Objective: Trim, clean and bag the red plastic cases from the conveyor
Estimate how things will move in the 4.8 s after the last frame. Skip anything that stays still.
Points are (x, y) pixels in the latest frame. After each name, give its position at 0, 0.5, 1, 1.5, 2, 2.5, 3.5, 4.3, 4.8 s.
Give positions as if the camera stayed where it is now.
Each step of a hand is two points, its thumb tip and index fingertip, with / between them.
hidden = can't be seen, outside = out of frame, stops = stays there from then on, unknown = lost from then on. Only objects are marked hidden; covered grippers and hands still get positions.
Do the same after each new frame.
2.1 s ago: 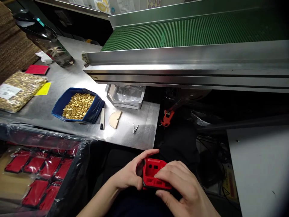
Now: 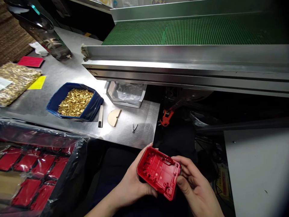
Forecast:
red and black plastic case: (158, 173) (156, 169) (155, 170) (160, 203) (165, 205) (163, 204) (160, 208) (156, 208) (140, 211)
left hand: (160, 200)/(151, 146) (156, 196)/(148, 145) (154, 207)/(143, 151) outside/(179, 192) outside/(179, 195) (157, 209)/(175, 189) (151, 200)/(168, 182) (141, 210)/(167, 186) (115, 215)/(154, 194)
right hand: (176, 179)/(172, 160) (175, 171)/(170, 155) (172, 166)/(170, 149) (173, 199)/(154, 175) (174, 172)/(167, 191) (172, 170)/(170, 189) (174, 170)/(166, 177) (161, 152)/(157, 148) (139, 128)/(135, 127)

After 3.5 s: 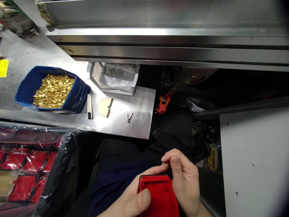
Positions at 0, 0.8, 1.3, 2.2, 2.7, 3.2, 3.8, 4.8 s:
red and black plastic case: (158, 197) (154, 198) (136, 204) (143, 200) (146, 207) (144, 203) (142, 199) (144, 210)
metal nail clipper: (130, 117) (130, 117) (129, 118) (142, 174) (145, 178) (159, 167) (143, 187) (141, 182)
left hand: (148, 192)/(165, 169) (137, 205)/(164, 173) (105, 216)/(151, 182) (144, 203)/(158, 183) (155, 215)/(164, 207) unknown
right hand: (171, 158)/(163, 165) (157, 140)/(153, 136) (133, 118)/(128, 117) (149, 183)/(143, 174) (153, 187)/(145, 181) (161, 180)/(158, 175) (147, 196)/(144, 196) (153, 191)/(145, 182)

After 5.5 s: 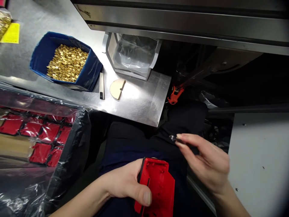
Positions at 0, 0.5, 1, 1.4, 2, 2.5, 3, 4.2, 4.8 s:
red and black plastic case: (156, 187) (155, 184) (150, 165) (154, 148) (157, 161) (155, 163) (158, 159) (154, 151) (153, 153)
metal nail clipper: (174, 139) (146, 98) stops
left hand: (151, 207)/(171, 188) (158, 201)/(161, 149) (156, 155)/(154, 138) (156, 136)/(153, 127) (139, 124)/(160, 130) (148, 128)/(152, 117) (155, 150)/(166, 143) (146, 129)/(157, 126) (147, 128)/(157, 131)
right hand: (178, 145)/(175, 138) (145, 102)/(147, 99) (174, 131)/(169, 133) (158, 166)/(154, 163) (164, 179)/(158, 180) (163, 178)/(157, 179) (160, 169)/(156, 173) (164, 154)/(153, 152) (158, 156)/(149, 150)

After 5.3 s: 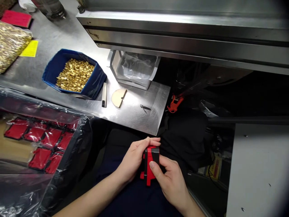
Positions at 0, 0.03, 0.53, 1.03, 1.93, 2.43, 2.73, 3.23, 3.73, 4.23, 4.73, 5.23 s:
red and black plastic case: (151, 165) (151, 165) (161, 157) (146, 166) (119, 170) (125, 165) (126, 165) (126, 165) (125, 165) (124, 163) stops
beige half-round sponge: (118, 98) (118, 98) (118, 98) (118, 98) (115, 103) (127, 168) (128, 165) (124, 170) (129, 165) (131, 158) (130, 160) (130, 157)
left hand: (149, 138)/(161, 145) (148, 137)/(161, 144) (162, 186)/(157, 139) (131, 141)/(147, 137) (112, 146)/(130, 145) (124, 144)/(136, 147) (126, 144)/(137, 148) stops
right hand: (151, 163)/(147, 165) (152, 162)/(148, 164) (168, 148)/(162, 149) (156, 155)/(150, 160) (118, 107)/(119, 103) (135, 173)/(137, 174) (136, 169)/(140, 171) (133, 169)/(137, 170) (132, 165)/(136, 168) (133, 163)/(134, 166) (134, 165)/(134, 167) (134, 166)/(135, 168)

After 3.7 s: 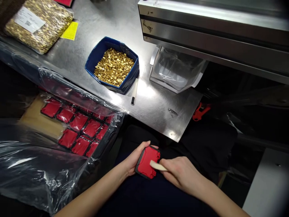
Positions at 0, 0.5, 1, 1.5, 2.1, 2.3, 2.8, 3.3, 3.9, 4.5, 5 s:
red and black plastic case: (148, 162) (148, 161) (148, 161) (148, 160) (149, 162) (148, 161) (147, 160) (144, 162) (152, 169) (167, 170) (157, 156)
beige half-round sponge: (158, 166) (159, 160) (159, 161) (159, 159) (149, 172) (143, 171) (141, 172) (155, 116) (153, 109) stops
orange air blow gun: (201, 111) (201, 111) (201, 111) (201, 111) (201, 111) (201, 111) (201, 111) (201, 111) (201, 111) (199, 121) (191, 176)
left hand: (150, 140)/(158, 148) (150, 140)/(158, 148) (150, 141)/(158, 149) (151, 140)/(158, 150) (153, 141)/(159, 152) (152, 141)/(158, 153) (150, 141)/(157, 152) (145, 139)/(156, 148) (157, 147)/(159, 150) (177, 191)/(169, 153) (160, 170)/(164, 144)
right hand: (159, 166)/(162, 169) (160, 165)/(159, 166) (161, 166)/(159, 168) (161, 167)/(160, 169) (156, 175)/(156, 175) (155, 175)/(155, 177) (151, 173)/(153, 175) (161, 122)/(162, 121) (212, 127)/(210, 118) (207, 121)/(199, 115) (207, 186)/(214, 191)

